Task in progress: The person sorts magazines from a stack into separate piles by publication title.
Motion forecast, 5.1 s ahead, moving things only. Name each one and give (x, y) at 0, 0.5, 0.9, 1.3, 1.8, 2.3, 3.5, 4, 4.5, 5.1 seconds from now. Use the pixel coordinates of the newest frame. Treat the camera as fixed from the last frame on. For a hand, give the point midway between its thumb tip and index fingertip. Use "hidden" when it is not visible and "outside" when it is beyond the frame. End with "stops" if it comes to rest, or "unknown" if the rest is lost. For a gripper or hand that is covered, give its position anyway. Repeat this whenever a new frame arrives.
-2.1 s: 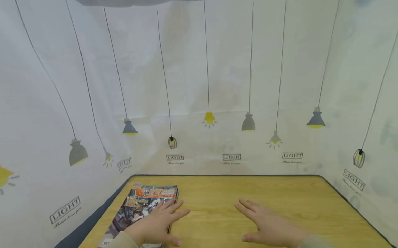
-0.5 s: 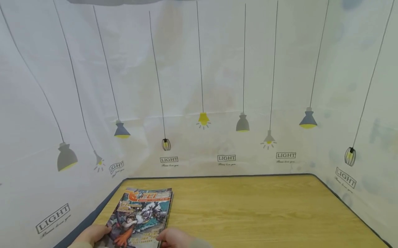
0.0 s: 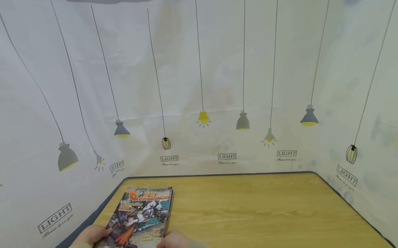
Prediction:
stack of magazines: (140, 217) (148, 216) (162, 213) (181, 208) (207, 204) (222, 202) (225, 207) stops
comic magazine with orange title: (140, 216) (148, 215) (162, 212) (181, 206) (207, 202) (222, 200) (224, 200) (224, 201) (226, 201) (226, 205)
left hand: (115, 226) (122, 225) (139, 219) (160, 215) (185, 210) (200, 208) (200, 205) (199, 208) (200, 210) (200, 215)

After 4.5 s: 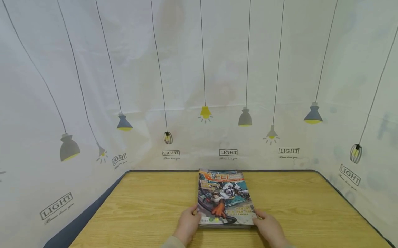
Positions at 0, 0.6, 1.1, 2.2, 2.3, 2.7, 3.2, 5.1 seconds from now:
comic magazine with orange title: (225, 197) (225, 200) (226, 202) (227, 199) (229, 198) (251, 195) (273, 200) (289, 197)
left hand: (199, 204) (199, 210) (201, 211) (200, 211) (203, 209) (223, 203) (248, 206) (248, 210)
right hand: (252, 210) (254, 214) (254, 213) (255, 214) (257, 212) (279, 202) (304, 210) unknown

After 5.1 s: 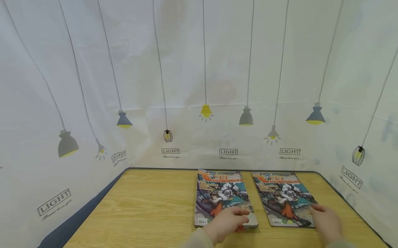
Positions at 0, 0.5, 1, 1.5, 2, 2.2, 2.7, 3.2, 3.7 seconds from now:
left hand: (247, 211) (204, 198) (196, 206) (198, 209) (197, 213) (197, 213) (198, 213) stops

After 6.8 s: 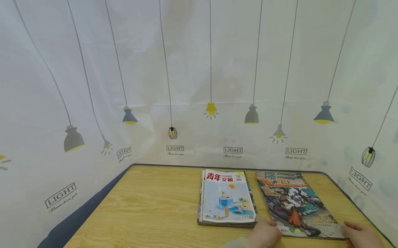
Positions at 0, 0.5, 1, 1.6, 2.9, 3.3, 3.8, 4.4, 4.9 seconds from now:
right hand: (336, 221) (291, 204) (259, 203) (250, 206) (249, 209) (248, 214) (250, 217) stops

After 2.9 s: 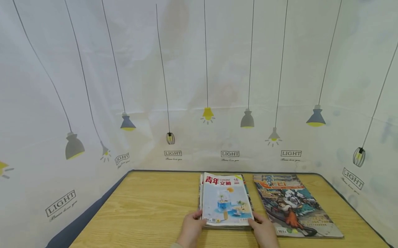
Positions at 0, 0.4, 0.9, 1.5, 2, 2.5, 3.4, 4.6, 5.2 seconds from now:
white magazine with red title: (227, 199) (226, 202) (226, 203) (226, 206) (224, 206) (222, 200) (186, 194) (160, 195) (159, 196)
left hand: (205, 211) (203, 216) (202, 218) (201, 219) (201, 219) (198, 214) (165, 207) (137, 207) unknown
right hand: (247, 211) (247, 216) (248, 219) (248, 218) (248, 220) (245, 215) (209, 203) (177, 210) (180, 209)

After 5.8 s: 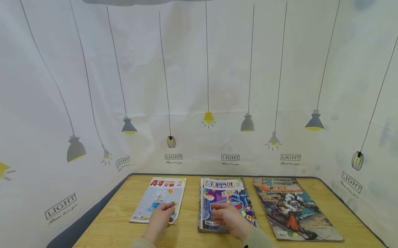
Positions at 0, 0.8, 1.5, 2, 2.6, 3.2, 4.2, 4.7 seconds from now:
purple illustrated magazine: (226, 203) (226, 203) (227, 204) (227, 206) (228, 210) stops
left hand: (176, 202) (203, 209) (205, 215) (204, 219) (203, 224) stops
right hand: (212, 204) (248, 205) (249, 214) (249, 217) (249, 223) stops

